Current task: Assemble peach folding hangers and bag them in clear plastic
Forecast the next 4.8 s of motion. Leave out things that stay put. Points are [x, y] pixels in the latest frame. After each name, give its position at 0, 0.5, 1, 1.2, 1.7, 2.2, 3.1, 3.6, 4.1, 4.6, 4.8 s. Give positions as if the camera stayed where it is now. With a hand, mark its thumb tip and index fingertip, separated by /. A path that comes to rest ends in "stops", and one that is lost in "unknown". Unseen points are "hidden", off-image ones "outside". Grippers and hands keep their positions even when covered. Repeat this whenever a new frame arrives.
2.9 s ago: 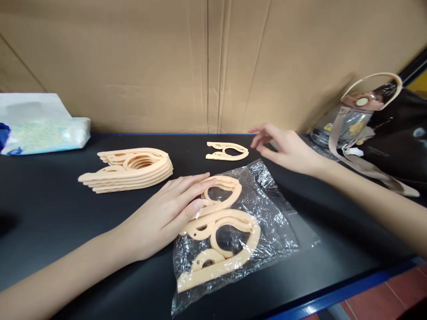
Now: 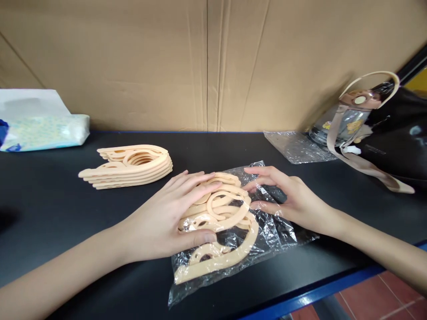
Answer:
peach folding hanger: [217, 212] [211, 200] [215, 199] [214, 198] [208, 197] [208, 198] [214, 171] [211, 142] [212, 139] [217, 142] [217, 142]
clear plastic bag of peach hangers: [230, 228] [237, 221] [234, 223] [231, 220] [225, 212] [224, 212] [219, 177] [214, 144] [214, 142] [217, 148] [231, 143]
left hand: [220, 235]/[223, 186] [262, 267]/[257, 209] [262, 275]/[264, 216] [241, 237]/[260, 227] [247, 232]/[259, 227] [261, 245]/[261, 218] [235, 207]/[242, 192] [227, 164]/[228, 157] [233, 168]/[230, 154] [233, 188]/[228, 161] [237, 181]/[229, 157]
right hand: [252, 204]/[244, 170] [270, 184]/[264, 165] [246, 185]/[230, 161] [236, 187]/[220, 165] [230, 194]/[216, 182] [224, 195]/[210, 183] [222, 164]/[213, 153] [219, 135]/[211, 128] [217, 135]/[210, 122] unknown

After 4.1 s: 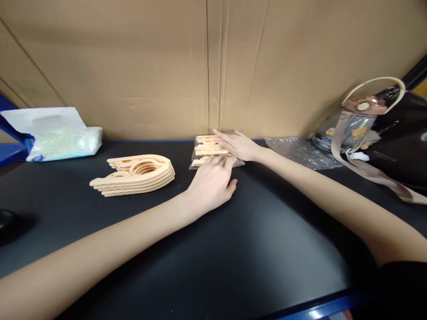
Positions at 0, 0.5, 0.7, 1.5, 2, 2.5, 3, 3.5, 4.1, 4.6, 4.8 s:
clear plastic bag of peach hangers: [216, 151] [217, 158] [230, 152] stops
clear plastic bag: [302, 153] [302, 160] [303, 163] [234, 266] [230, 251] [235, 258] [237, 249] [240, 237] [237, 248] stops
left hand: [233, 176]/[231, 162] [233, 197]/[228, 169] [236, 190]/[229, 166] [219, 218]/[219, 185] [217, 212]/[218, 186] [219, 217]/[222, 181] [203, 242]/[210, 189] [200, 234]/[208, 190] [196, 229]/[205, 188] [196, 232]/[205, 190] [196, 234]/[205, 191]

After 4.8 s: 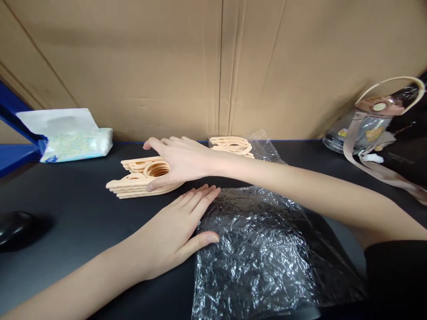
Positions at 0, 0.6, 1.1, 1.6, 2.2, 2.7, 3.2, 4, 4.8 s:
peach folding hanger: [148, 172] [250, 155] [336, 209] [280, 210] [253, 206] [239, 205] [224, 209] stops
peach folding hanger: hidden [152, 173] [152, 173] [152, 173] [152, 173] [152, 173] [152, 173] [152, 173] [182, 161]
left hand: [214, 237]/[220, 192] [214, 231]/[220, 190] [218, 237]/[222, 192] [217, 255]/[222, 193] [219, 232]/[222, 189] [223, 228]/[218, 183] [221, 230]/[220, 186] [222, 231]/[225, 192] [218, 234]/[223, 192]
right hand: [145, 187]/[145, 151] [254, 175]/[244, 131] [339, 227]/[328, 190] [294, 229]/[281, 190] [277, 220]/[269, 188] [267, 208]/[260, 181] [262, 211]/[251, 185] [178, 188]/[170, 155] [191, 173]/[171, 135]

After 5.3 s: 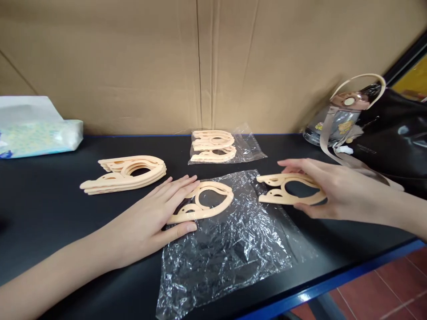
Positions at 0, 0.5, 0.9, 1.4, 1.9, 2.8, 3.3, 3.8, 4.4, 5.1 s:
clear plastic bag: [223, 238] [226, 242] [226, 241] [225, 239] [225, 238] [218, 242] [217, 239] [225, 239] [223, 227] [220, 226]
peach folding hanger: [202, 201] [202, 202] [201, 203] [201, 205] [203, 206] [200, 209] [199, 211] [204, 206] stops
peach folding hanger: [292, 188] [250, 198] [231, 201] [208, 201] [205, 201] [201, 204] [199, 206] [205, 201] stops
left hand: [196, 224]/[202, 185] [197, 226]/[199, 181] [196, 227]/[198, 181] [197, 225]/[201, 180] [186, 227]/[188, 174] [188, 226]/[198, 182] [188, 226]/[202, 184] [196, 241]/[206, 184] [190, 226]/[196, 177] [191, 224]/[198, 179]
right hand: [297, 200]/[279, 167] [260, 214]/[246, 181] [252, 223]/[239, 179] [235, 208]/[224, 177] [239, 207]/[228, 173] [232, 204]/[223, 176] [232, 206]/[223, 179] [241, 198]/[235, 168] [241, 203]/[233, 173] [233, 205]/[212, 188]

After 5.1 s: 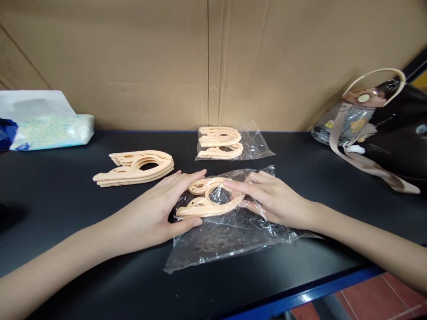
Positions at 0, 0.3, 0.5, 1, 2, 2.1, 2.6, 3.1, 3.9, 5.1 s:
clear plastic bag: [230, 220] [231, 220] [231, 221] [229, 229] [233, 238] [232, 238] [234, 238] [234, 231] [230, 234] [230, 232]
peach folding hanger: [135, 164] [135, 164] [135, 164] [135, 164] [135, 164] [134, 165] [150, 158] [300, 180] [269, 234] [230, 242]
left hand: [199, 218]/[206, 174] [199, 219]/[205, 173] [200, 219]/[206, 174] [199, 239]/[208, 179] [206, 271]/[232, 205] [204, 276]/[230, 202] [198, 293]/[229, 201] [198, 300]/[234, 202] [204, 293]/[234, 201] [206, 263]/[233, 200]
right hand: [241, 201]/[220, 184] [243, 199]/[224, 183] [243, 199]/[224, 184] [249, 200]/[237, 174] [144, 178]/[135, 144] [134, 182]/[127, 142] [154, 169]/[140, 135] [306, 197]/[301, 158] [280, 234]/[258, 198] [270, 239]/[257, 209]

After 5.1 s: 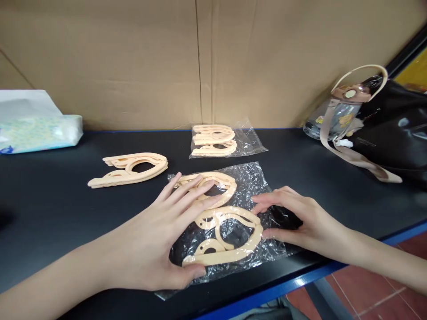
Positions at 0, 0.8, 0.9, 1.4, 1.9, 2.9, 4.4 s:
peach folding hanger: [223, 236] [211, 238] stops
peach folding hanger: [130, 168] [130, 168] [130, 168] [133, 166] [196, 173] [291, 181] [221, 231]
left hand: [201, 259]/[226, 196] [199, 249]/[212, 179] [180, 210]/[187, 159] [132, 176]/[136, 151] [196, 193]/[193, 149] [194, 202]/[209, 179] [198, 281]/[223, 194]
right hand: [263, 232]/[250, 203] [254, 221]/[242, 190] [258, 197]/[247, 175] [252, 158]/[245, 146] [237, 205]/[232, 155] [294, 196]/[275, 161] [261, 228]/[228, 192]

